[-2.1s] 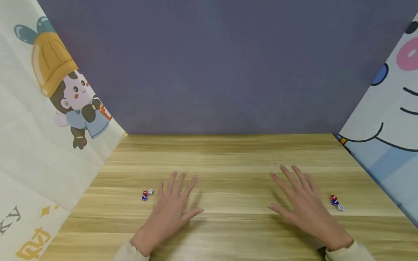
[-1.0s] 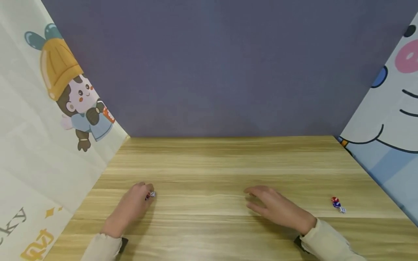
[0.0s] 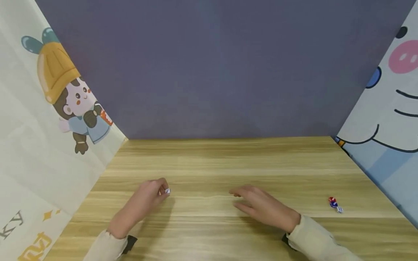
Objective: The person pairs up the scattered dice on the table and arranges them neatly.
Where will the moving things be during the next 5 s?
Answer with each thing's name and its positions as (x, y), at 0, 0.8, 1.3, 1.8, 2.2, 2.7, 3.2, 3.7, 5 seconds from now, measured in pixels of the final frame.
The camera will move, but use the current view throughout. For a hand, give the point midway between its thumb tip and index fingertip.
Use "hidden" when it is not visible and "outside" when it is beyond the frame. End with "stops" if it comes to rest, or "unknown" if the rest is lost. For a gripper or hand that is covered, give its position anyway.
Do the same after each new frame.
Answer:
white die: (168, 191) (225, 198) (235, 201) (236, 205) (236, 211) (236, 212) (236, 209) stops
left hand: (170, 195) (227, 203) (236, 206) (237, 210) (238, 216) (237, 216) (237, 214) stops
right hand: (233, 201) (227, 204) (238, 205) (239, 210) (240, 217) (240, 217) (241, 213) (260, 201) (341, 214)

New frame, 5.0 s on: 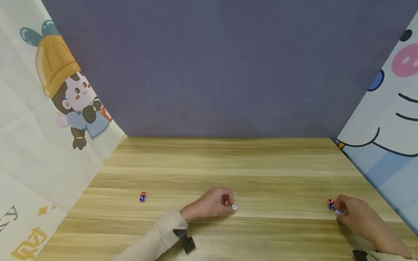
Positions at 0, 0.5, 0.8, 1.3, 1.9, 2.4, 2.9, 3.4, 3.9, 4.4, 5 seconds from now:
white die: (338, 212) (338, 213) (339, 212) (336, 208) (318, 200) (290, 195) (260, 195) (241, 202) (239, 205) stops
right hand: (340, 216) (341, 217) (341, 215) (340, 211) (319, 203) (290, 197) (261, 194) (242, 202) (241, 207) (242, 211) (241, 212)

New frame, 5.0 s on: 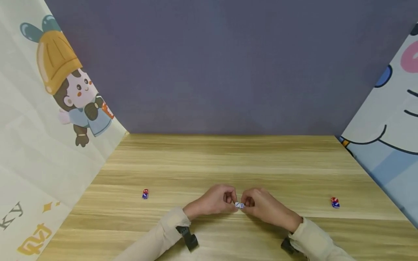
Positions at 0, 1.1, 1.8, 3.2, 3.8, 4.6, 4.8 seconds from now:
blue die: (145, 196) (145, 196) (145, 196) hidden hidden (152, 193) (164, 189)
left hand: (238, 209) (238, 210) (230, 201) (148, 196) (145, 198) (153, 196) (165, 191)

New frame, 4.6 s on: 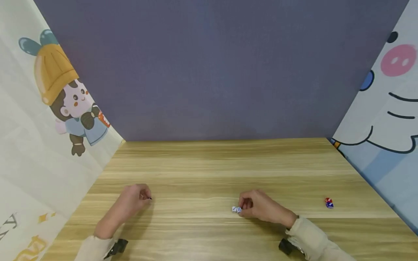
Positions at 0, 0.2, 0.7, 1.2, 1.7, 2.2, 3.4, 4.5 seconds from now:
blue die: (150, 199) (161, 195) (199, 186) (224, 189) (230, 196) (231, 198) (232, 193) (230, 190)
left hand: (151, 202) (163, 197) (199, 188) (225, 190) (231, 197) (232, 201) (233, 196) (233, 195)
right hand: (241, 216) (241, 215) (241, 215) (241, 215) (241, 215) (240, 214) (240, 215) (332, 202)

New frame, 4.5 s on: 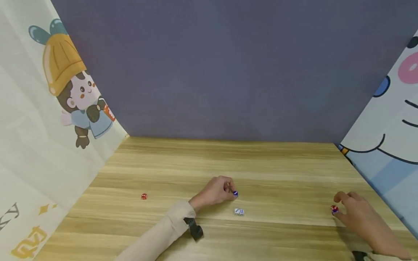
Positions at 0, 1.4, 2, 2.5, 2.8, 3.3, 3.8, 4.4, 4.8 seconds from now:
blue die: (335, 212) (335, 212) (336, 213) (337, 217) (335, 216) (322, 210) (289, 195) (246, 196) (239, 196)
right hand: (339, 212) (336, 216) (336, 219) (339, 223) (337, 221) (324, 215) (290, 200) (248, 200) (241, 199)

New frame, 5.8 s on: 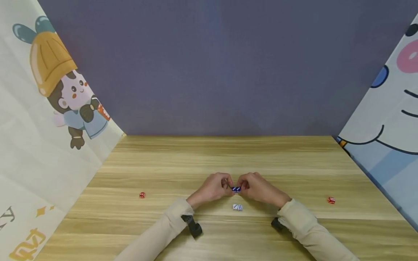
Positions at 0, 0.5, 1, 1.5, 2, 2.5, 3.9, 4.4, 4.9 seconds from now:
red die: (142, 195) (142, 195) (142, 195) (142, 195) (142, 195) (142, 196) (142, 195) (151, 193) (184, 179)
left hand: (235, 193) (235, 195) (234, 195) (200, 188) (152, 183) (143, 199) (142, 201) (151, 198) (185, 183)

